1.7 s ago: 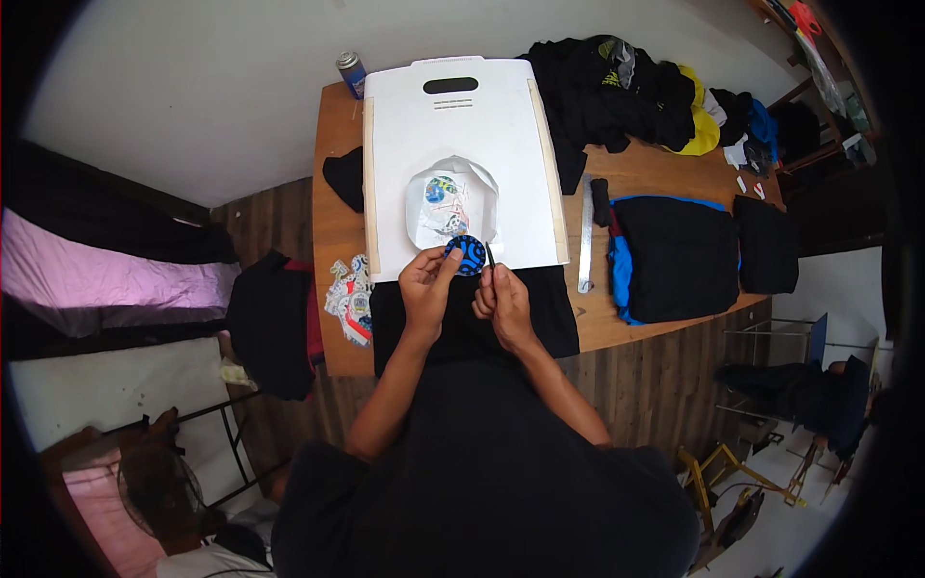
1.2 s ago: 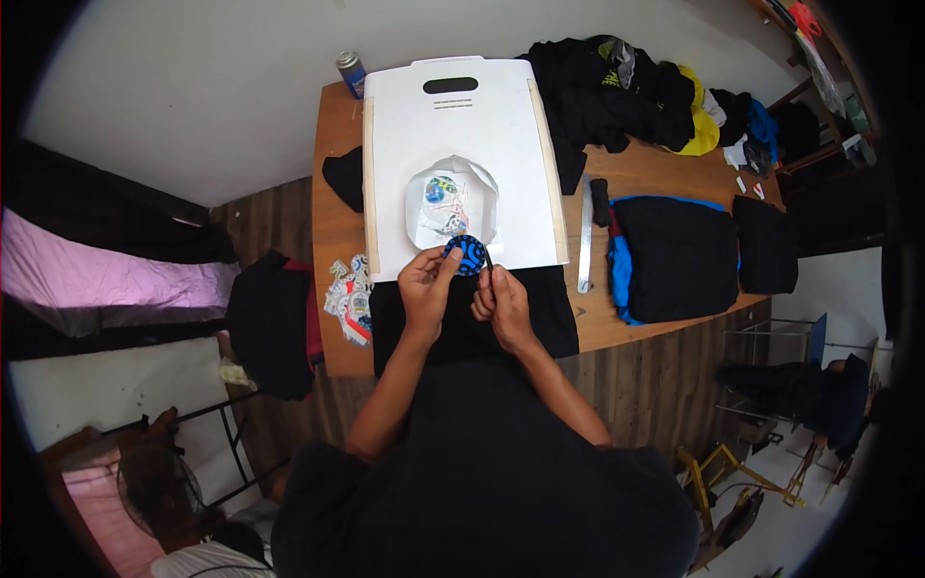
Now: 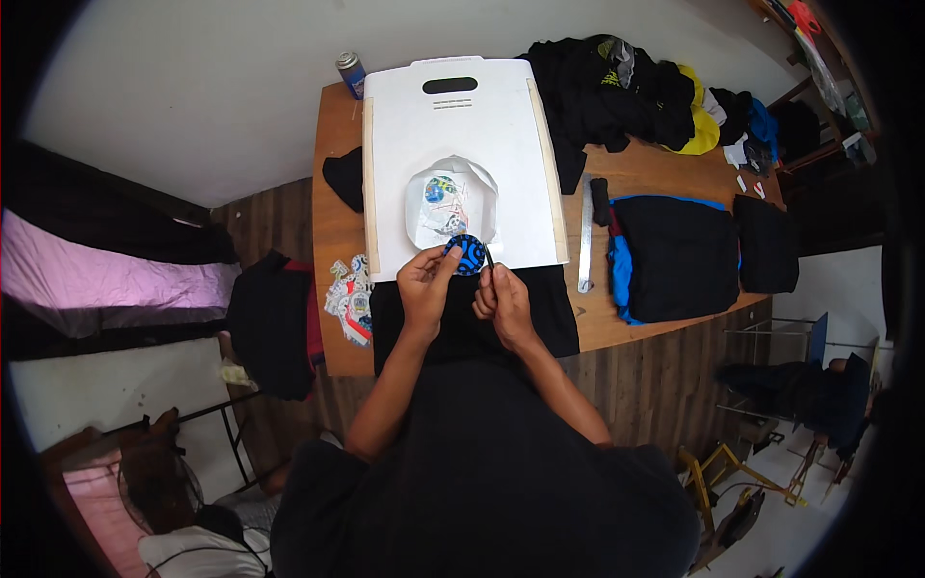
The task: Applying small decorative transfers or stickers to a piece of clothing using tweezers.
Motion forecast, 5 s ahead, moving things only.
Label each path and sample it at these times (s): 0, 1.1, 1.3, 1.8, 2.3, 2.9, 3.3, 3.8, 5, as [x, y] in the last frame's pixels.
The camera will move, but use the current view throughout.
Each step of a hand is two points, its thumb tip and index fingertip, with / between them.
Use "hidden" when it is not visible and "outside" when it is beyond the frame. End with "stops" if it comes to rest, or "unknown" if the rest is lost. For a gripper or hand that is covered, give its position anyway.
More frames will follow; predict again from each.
blue and black round patch: [465, 254] [470, 255] [469, 255] [466, 250] [467, 252] [466, 251] [468, 251] [467, 251] [444, 300]
red-handled thread snips: hidden [501, 263] [503, 254] [496, 261] [494, 263] [492, 263] [492, 263] hidden [526, 284]
left hand: [450, 248]/[450, 242] [454, 252]/[454, 247] [455, 254]/[453, 249] [451, 251]/[450, 247] [452, 251]/[451, 247] [452, 251]/[449, 247] [454, 251]/[451, 248] [453, 251]/[450, 248] [435, 298]/[434, 296]

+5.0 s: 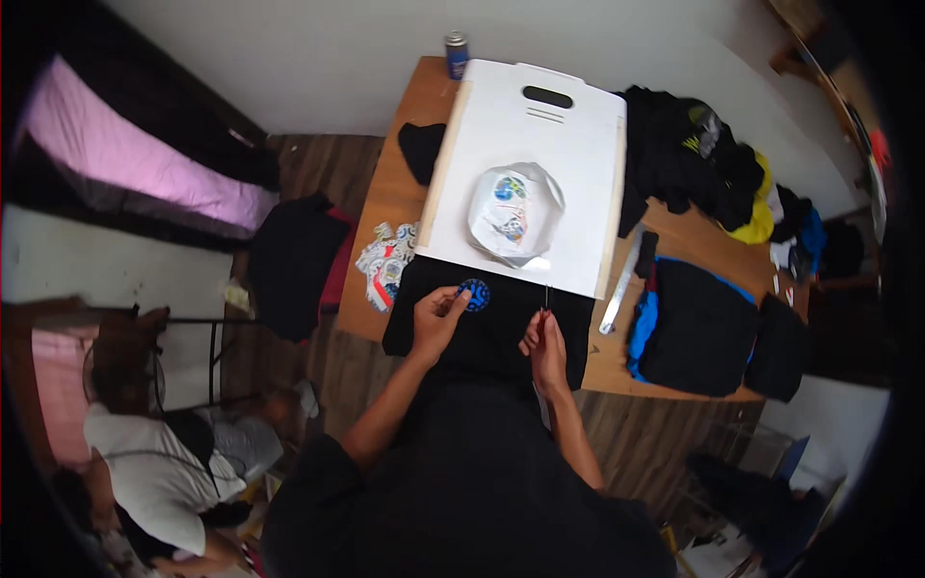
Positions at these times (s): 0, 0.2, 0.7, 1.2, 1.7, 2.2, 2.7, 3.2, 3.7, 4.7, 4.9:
blue and black round patch: [474, 295] [410, 290] [395, 254] stops
red-handled thread snips: [546, 308] [535, 310] [526, 326] [501, 339] [508, 342] [501, 342] [497, 323] [492, 302] [520, 282] [538, 266] [536, 266]
white round emblem patch: hidden hidden hidden hidden hidden [386, 274] [385, 241] [442, 246] [483, 272] [497, 265] [496, 261]
left hand: [457, 292]/[456, 290] [402, 291]/[403, 291] [398, 260]/[392, 254] [397, 285]/[389, 265] [392, 282]/[385, 268] [394, 278]/[387, 269] [366, 231]/[369, 230] [417, 238]/[420, 231] [459, 261]/[459, 251] [485, 263]/[486, 242] [488, 260]/[485, 234]
right hand: [546, 312]/[528, 324] [535, 315]/[523, 327] [522, 329]/[513, 340] [496, 338]/[486, 350] stops

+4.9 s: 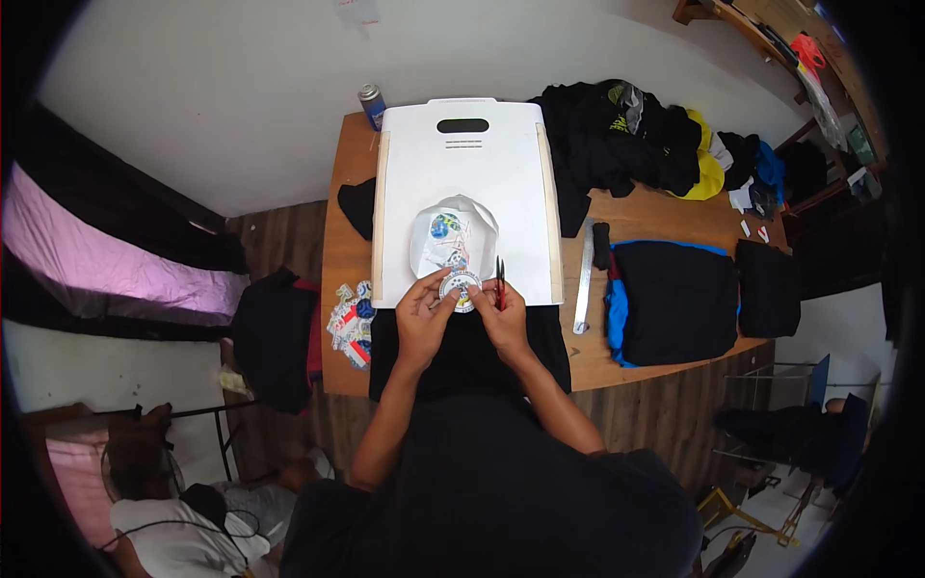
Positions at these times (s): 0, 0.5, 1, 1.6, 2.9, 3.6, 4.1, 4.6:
right hand: [465, 283]/[470, 289] [491, 287]/[472, 299] [491, 300]/[475, 316] [479, 293]/[477, 301] [494, 297]/[479, 317] [492, 300]/[478, 319] [482, 292]/[475, 296] [473, 291]/[479, 294]

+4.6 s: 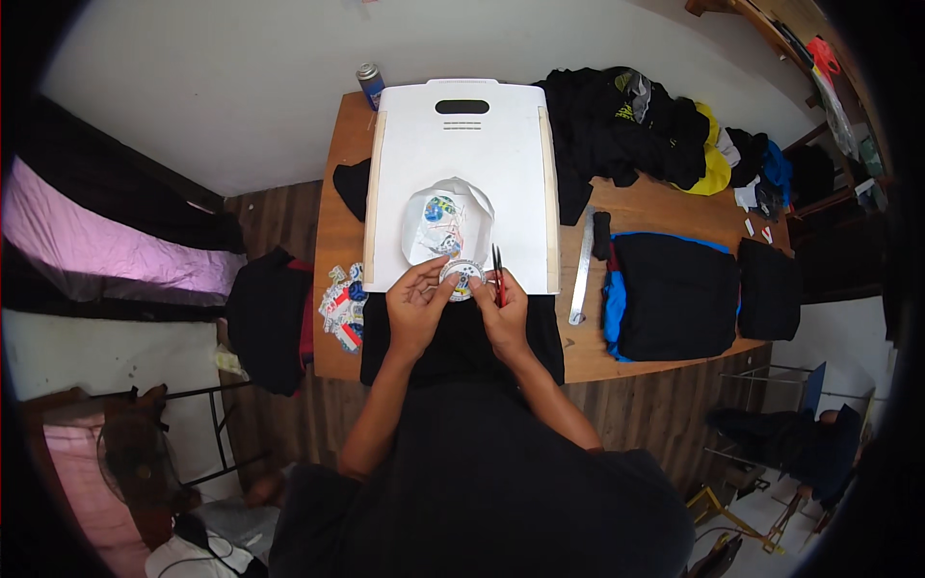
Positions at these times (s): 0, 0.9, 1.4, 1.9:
right hand: [468, 277]/[474, 281] [492, 287]/[472, 304] stops

